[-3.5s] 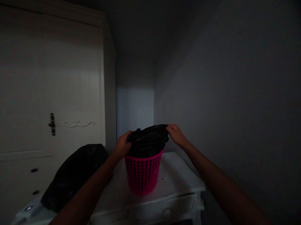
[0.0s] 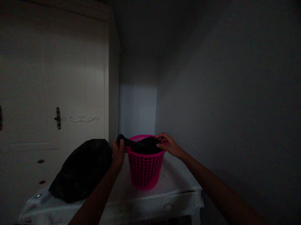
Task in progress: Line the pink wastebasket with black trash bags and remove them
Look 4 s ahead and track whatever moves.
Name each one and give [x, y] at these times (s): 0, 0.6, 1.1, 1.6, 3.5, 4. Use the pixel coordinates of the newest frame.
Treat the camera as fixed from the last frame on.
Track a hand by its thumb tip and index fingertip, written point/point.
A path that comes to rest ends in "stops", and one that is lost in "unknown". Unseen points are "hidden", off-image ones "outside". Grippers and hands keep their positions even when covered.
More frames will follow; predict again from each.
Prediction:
smaller black trash bag: [145, 148] [147, 145] [176, 118] [178, 151] [179, 164] [179, 164]
larger black trash bag: [82, 170] [82, 170] [82, 170] [82, 170] [121, 198] [132, 165]
left hand: [122, 140]/[121, 139] [142, 180]/[129, 160] [141, 179]/[131, 160] [142, 180]/[130, 160] [107, 165]/[107, 158] [88, 162]/[89, 154]
right hand: [157, 144]/[156, 139] [146, 134]/[147, 134] [189, 107]/[191, 105] [183, 146]/[186, 143] [143, 206]/[137, 186] [150, 113]/[149, 109]

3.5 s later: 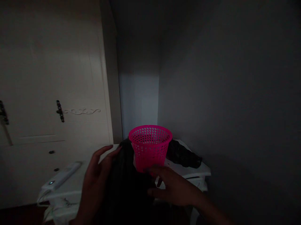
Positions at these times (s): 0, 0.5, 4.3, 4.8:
larger black trash bag: [128, 187] [136, 156] hidden [143, 154]
left hand: [110, 157]/[110, 150] [90, 155]/[90, 147] unknown
right hand: [150, 195]/[143, 176] [154, 99]/[152, 96] unknown

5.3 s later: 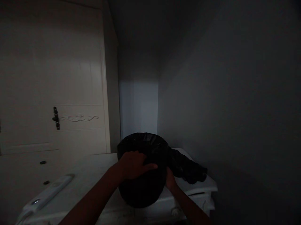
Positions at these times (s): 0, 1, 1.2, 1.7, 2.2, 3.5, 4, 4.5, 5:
larger black trash bag: [143, 169] [140, 159] stops
left hand: [154, 166]/[146, 163] [117, 181]/[114, 177] [117, 182]/[115, 179] stops

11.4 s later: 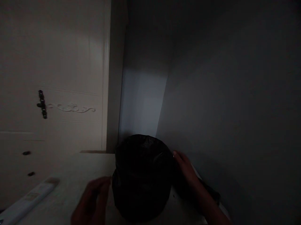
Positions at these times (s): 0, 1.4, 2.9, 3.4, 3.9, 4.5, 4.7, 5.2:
smaller black trash bag: [190, 192] [190, 192] [190, 192] [190, 192] [190, 192] [204, 165] [204, 132] [155, 152]
larger black trash bag: [142, 177] [150, 168] [55, 150] [83, 183] [95, 175] [97, 182] stops
left hand: [103, 178]/[102, 167] [129, 188]/[133, 190] unknown
right hand: [173, 153]/[171, 153] [166, 125]/[165, 127] [105, 90]/[100, 84] [133, 135]/[126, 131] [193, 154]/[191, 151] [208, 148]/[207, 143] [212, 115]/[213, 110] [144, 133]/[148, 132]

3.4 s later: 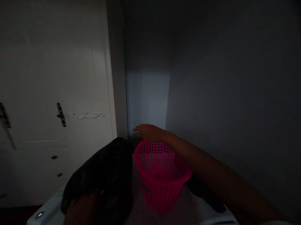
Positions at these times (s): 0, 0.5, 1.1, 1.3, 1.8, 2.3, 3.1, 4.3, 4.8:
smaller black trash bag: [203, 191] [203, 191] [221, 162] [219, 129] [167, 152] [162, 155] [163, 152] [161, 166] [159, 159]
larger black trash bag: [101, 181] [110, 174] [109, 180] stops
left hand: [92, 196]/[100, 189] [110, 182]/[113, 173] [145, 177]/[155, 173] [142, 173]/[152, 169] [148, 163]/[150, 159] [146, 141]/[145, 140] [137, 131]/[136, 137] [125, 154]/[126, 151] [140, 145]/[140, 149]
right hand: [140, 136]/[133, 133] [203, 151]/[201, 147] [219, 143]/[217, 138] [218, 109]/[219, 103] [151, 133]/[154, 131] [162, 140]/[162, 139] [179, 125]/[180, 120] [195, 177]/[180, 145] [173, 139]/[165, 143]

